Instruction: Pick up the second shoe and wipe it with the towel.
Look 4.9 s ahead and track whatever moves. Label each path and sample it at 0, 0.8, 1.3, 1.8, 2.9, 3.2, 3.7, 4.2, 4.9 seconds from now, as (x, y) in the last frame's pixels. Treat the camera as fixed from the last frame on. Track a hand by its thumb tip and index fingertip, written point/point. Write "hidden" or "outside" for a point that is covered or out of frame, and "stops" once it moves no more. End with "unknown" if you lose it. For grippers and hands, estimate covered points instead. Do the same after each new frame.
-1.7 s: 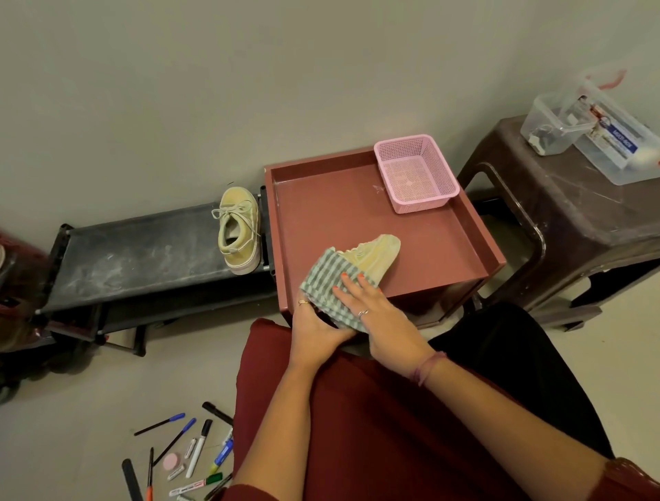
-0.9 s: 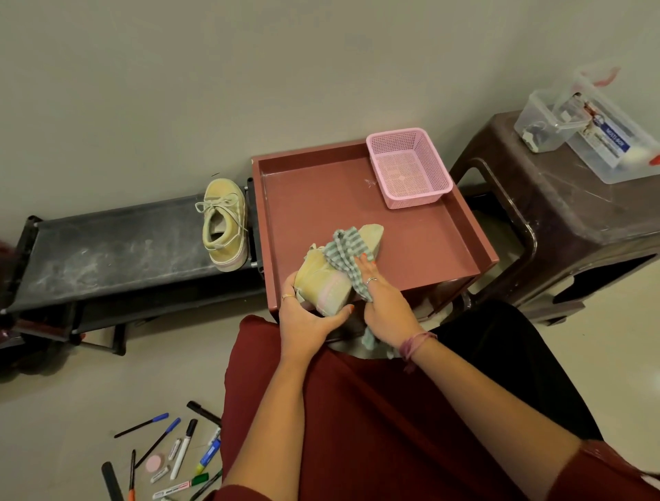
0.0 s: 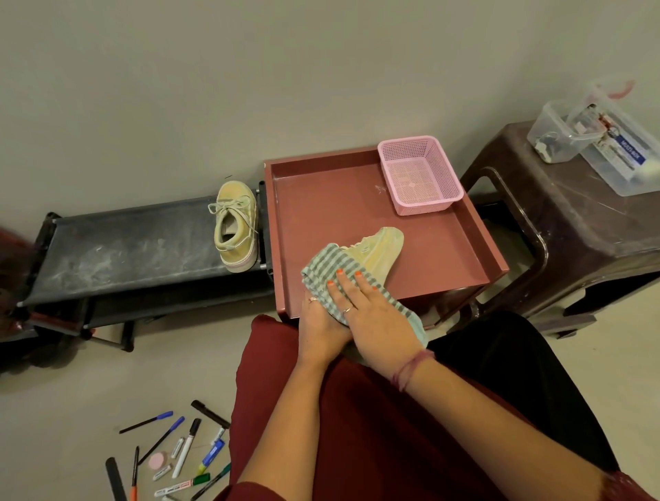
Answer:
yellow lace-up sneaker: (366, 263) (354, 278) (363, 268) (357, 279) (355, 272) (343, 276) (353, 273) (357, 272) (365, 278)
green checkered towel: (338, 277) (365, 254) (363, 274) (359, 252) (384, 232) (362, 263) (378, 233) (388, 227) (385, 235)
left hand: (361, 309)/(345, 282) (369, 324)/(335, 275) (369, 328)/(335, 275) (369, 330)/(338, 273) (365, 321)/(334, 274) (358, 321)/(327, 276) (361, 320)/(327, 275) (362, 323)/(332, 274) (360, 331)/(341, 274)
right hand: (350, 310)/(330, 272) (402, 297)/(375, 244) (390, 316)/(374, 262) (375, 286)/(362, 244) (405, 271)/(394, 223) (387, 312)/(370, 260) (405, 258)/(391, 224) (406, 248)/(388, 222) (401, 259)/(390, 225)

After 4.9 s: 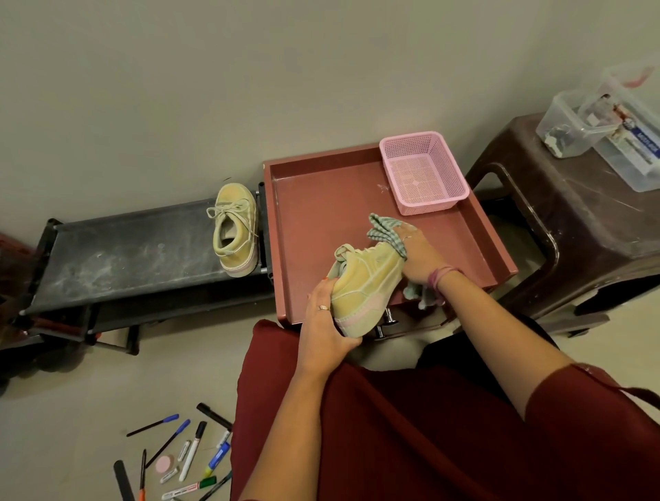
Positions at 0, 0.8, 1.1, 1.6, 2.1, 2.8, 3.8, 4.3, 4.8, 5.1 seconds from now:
yellow lace-up sneaker: (367, 282) (361, 280) (370, 259) (355, 271) (361, 274) (367, 273) (370, 275) (360, 273) (361, 271) (367, 256)
green checkered towel: (388, 236) (374, 243) (345, 280) (376, 250) (386, 227) (389, 226) (385, 221) (378, 235) (387, 224) (342, 278)
left hand: (363, 338)/(343, 279) (366, 334)/(336, 276) (367, 326)/(330, 283) (365, 322)/(330, 277) (368, 324)/(333, 274) (375, 323)/(343, 268) (369, 326)/(344, 271) (370, 322)/(335, 274) (365, 322)/(329, 267) (367, 319)/(328, 276)
right hand: (405, 261)/(393, 225) (390, 294)/(378, 242) (378, 322)/(353, 285) (417, 273)/(383, 238) (408, 266)/(396, 220) (411, 256)/(402, 217) (411, 246)/(399, 213) (407, 263)/(400, 224) (401, 261)/(394, 220) (377, 323)/(353, 273)

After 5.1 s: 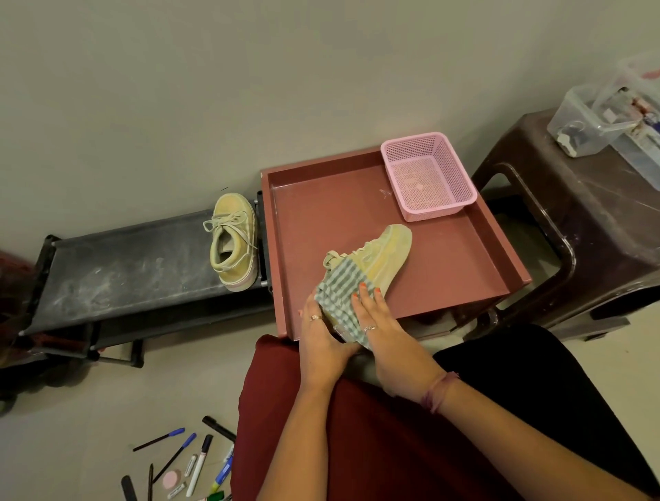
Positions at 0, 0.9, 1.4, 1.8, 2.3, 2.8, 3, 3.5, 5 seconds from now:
yellow lace-up sneaker: (369, 271) (357, 274) (356, 271) (369, 264) (361, 271) (358, 269) (360, 269) (357, 268) (345, 275)
green checkered towel: (343, 295) (407, 247) (391, 249) (346, 265) (416, 249) (391, 244) (396, 234) (402, 236) (411, 320)
left hand: (371, 338)/(329, 293) (335, 305)/(296, 261) (338, 306)/(311, 257) (339, 303)/(313, 259) (337, 306)/(313, 256) (336, 311)/(314, 259) (340, 308)/(315, 259) (340, 310)/(315, 258) (329, 294)/(316, 238)
right hand: (382, 343)/(355, 291) (420, 292)/(420, 238) (397, 299)/(398, 243) (367, 299)/(353, 271) (414, 298)/(407, 254) (411, 281)/(398, 245) (419, 281)/(407, 228) (405, 292)/(407, 239) (414, 335)/(408, 286)

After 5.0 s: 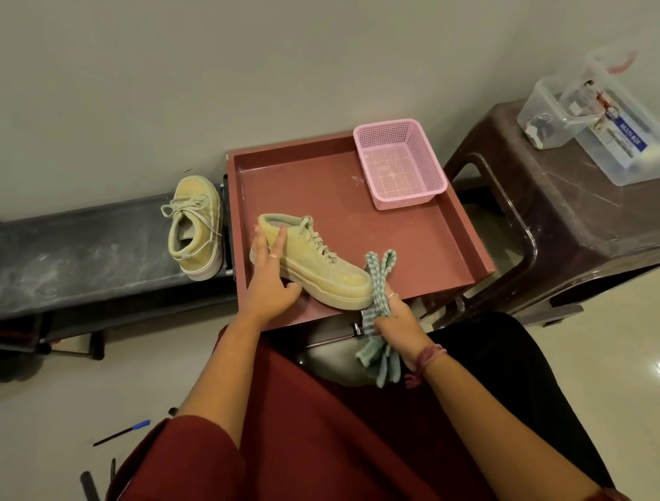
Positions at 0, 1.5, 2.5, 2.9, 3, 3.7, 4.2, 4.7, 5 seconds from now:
yellow lace-up sneaker: (312, 264) (312, 276) (314, 278) (304, 271) (303, 271) (305, 270) (315, 279) stops
green checkered towel: (378, 310) (376, 260) (380, 265) (326, 272) (324, 278) (329, 276) (386, 290) (359, 289) (388, 274)
left hand: (296, 284)/(282, 226) (310, 300)/(310, 265) (311, 303)/(311, 269) (311, 304)/(308, 286) (310, 305)/(307, 287) (310, 305)/(310, 282) (311, 304)/(313, 271) stops
right hand: (381, 325)/(376, 276) (372, 264)/(355, 240) (365, 264)/(357, 260) (339, 294)/(335, 286) (347, 300)/(339, 292) (374, 302)/(336, 277) (406, 287)/(380, 272) (366, 310)/(359, 292) (403, 271)/(384, 262)

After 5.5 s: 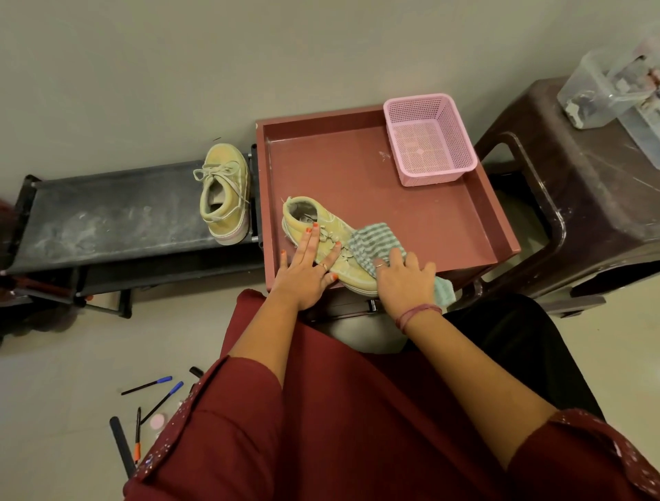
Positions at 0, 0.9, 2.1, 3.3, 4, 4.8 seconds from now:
yellow lace-up sneaker: (332, 246) (331, 244) (332, 240) (333, 242) (348, 244) (353, 244)
green checkered towel: (377, 249) (363, 257) (379, 263) (380, 251) (393, 263) (381, 236)
left hand: (333, 272)/(336, 242) (333, 272)/(338, 241) (360, 286)/(334, 254) (355, 278)/(323, 253) (350, 281)/(329, 249) (348, 284)/(332, 249)
right hand: (392, 276)/(383, 270) (377, 267)/(352, 250) (380, 316)/(382, 268) (386, 297)/(391, 251) (401, 296)/(389, 251) (385, 268)/(379, 230)

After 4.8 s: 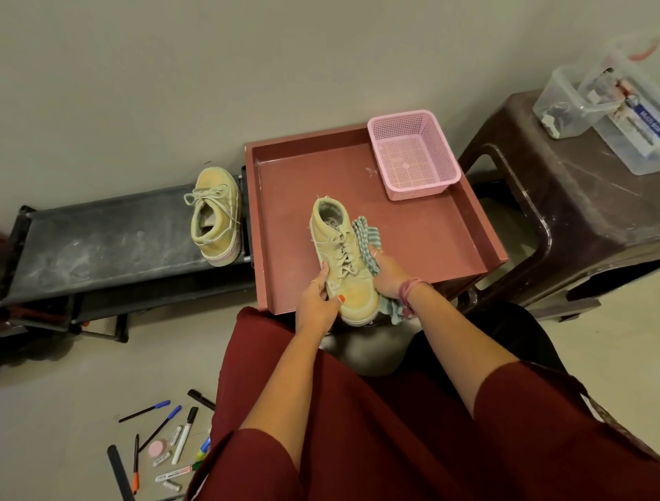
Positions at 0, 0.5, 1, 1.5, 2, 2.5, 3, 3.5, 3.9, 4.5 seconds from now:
yellow lace-up sneaker: (342, 260) (343, 255) (341, 256) (341, 257) (339, 241) (328, 254) (319, 245) (318, 248) (324, 242) (328, 243)
green checkered towel: (369, 251) (387, 288) (378, 277) (369, 255) (356, 275) (364, 223) (337, 245) (344, 221) (366, 220) (358, 206)
left hand: (339, 301)/(322, 266) (372, 311)/(332, 275) (382, 312)/(333, 277) (365, 315)/(339, 282) (350, 304)/(332, 286) (328, 304)/(318, 289) (329, 282)/(317, 278) (324, 280)/(315, 277) (324, 276)/(312, 275) (332, 278)/(312, 272)
right hand: (375, 283)/(367, 245) (400, 320)/(382, 281) (394, 315)/(378, 270) (387, 301)/(371, 249) (375, 333)/(353, 275) (379, 270)/(374, 220) (353, 292)/(338, 246) (366, 257)/(349, 215) (373, 220)/(365, 210) (371, 231)/(359, 200)

